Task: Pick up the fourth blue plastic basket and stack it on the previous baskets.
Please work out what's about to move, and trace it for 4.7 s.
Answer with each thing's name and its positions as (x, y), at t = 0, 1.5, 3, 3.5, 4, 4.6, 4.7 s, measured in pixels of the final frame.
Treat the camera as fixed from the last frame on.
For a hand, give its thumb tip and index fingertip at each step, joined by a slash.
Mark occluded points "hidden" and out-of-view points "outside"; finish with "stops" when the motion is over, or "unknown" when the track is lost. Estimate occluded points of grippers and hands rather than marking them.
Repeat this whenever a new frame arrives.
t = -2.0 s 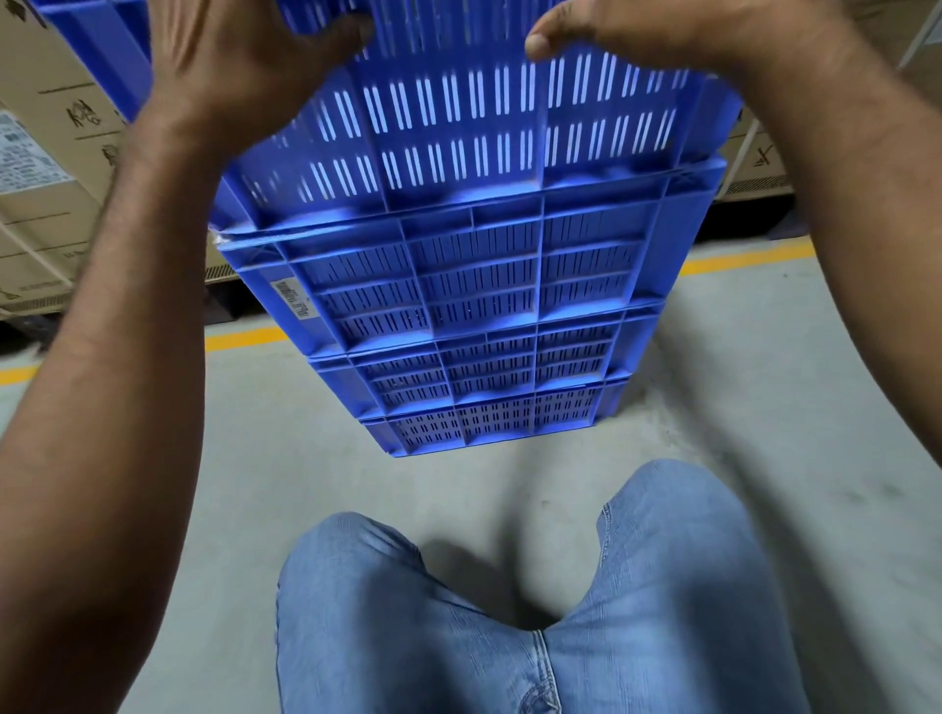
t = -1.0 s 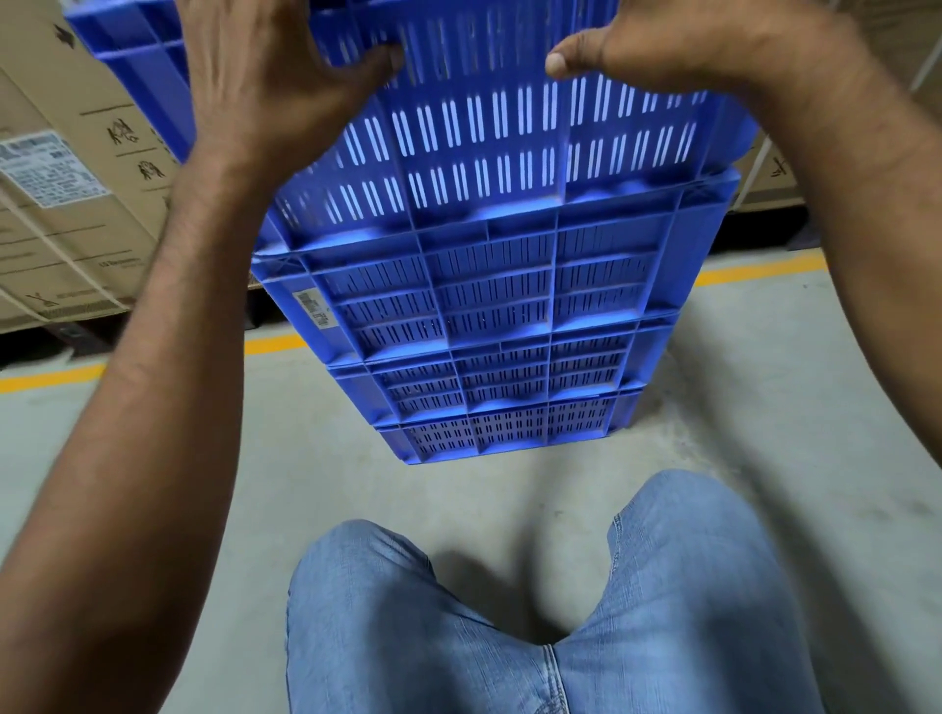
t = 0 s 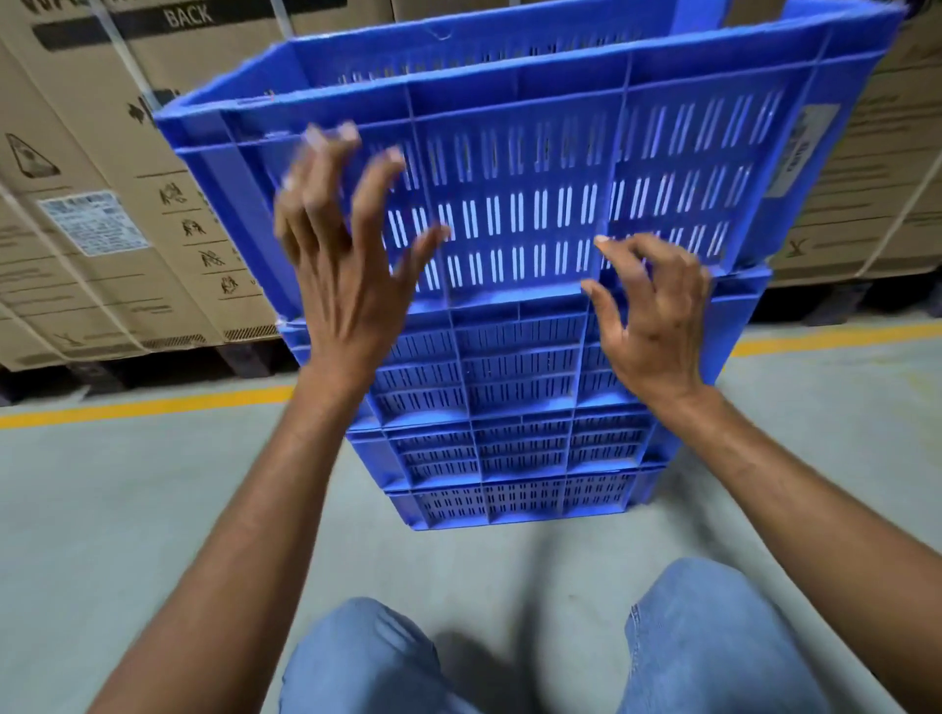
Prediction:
left hand: (442, 227)/(391, 163) (510, 407)/(517, 420) (513, 476)/(509, 484) (482, 411)/(477, 419) (369, 276)/(410, 311) (191, 53)/(207, 108) outside/(135, 58)
right hand: (595, 281)/(612, 241) (635, 390)/(625, 410) (586, 469)/(582, 475) (566, 406)/(586, 397) (527, 252)/(529, 278) (398, 71)/(433, 92) (390, 16)/(428, 74)

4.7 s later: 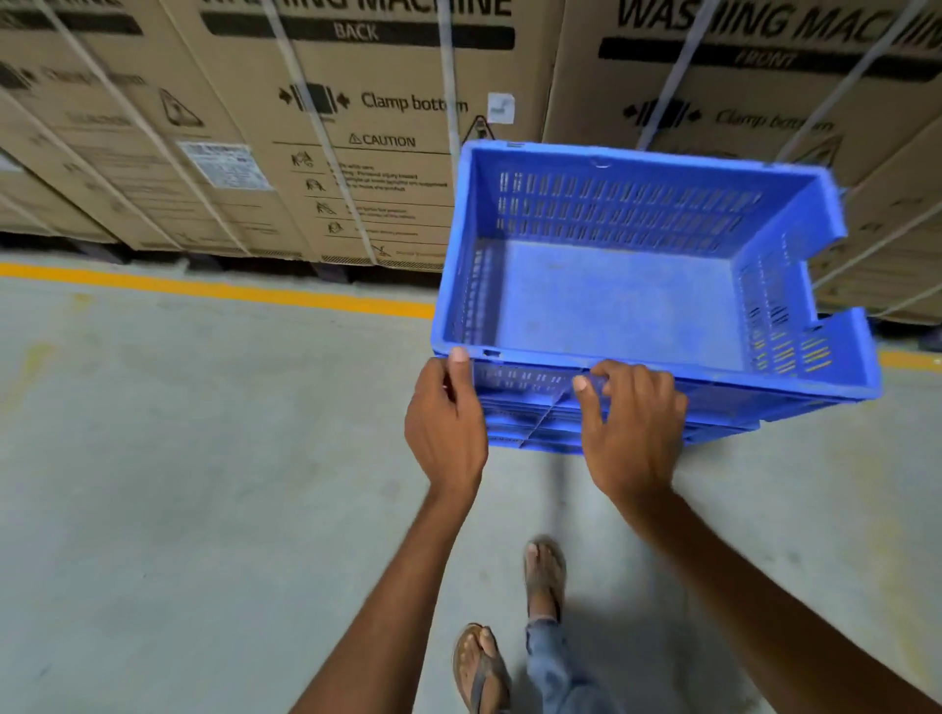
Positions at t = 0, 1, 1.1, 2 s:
left hand: (452, 345)/(456, 375) (470, 285)/(462, 224) (508, 271)/(481, 241) (576, 352)/(504, 369)
right hand: (592, 368)/(600, 380) (516, 338)/(527, 294) (540, 301)/(556, 290) (641, 361)/(663, 374)

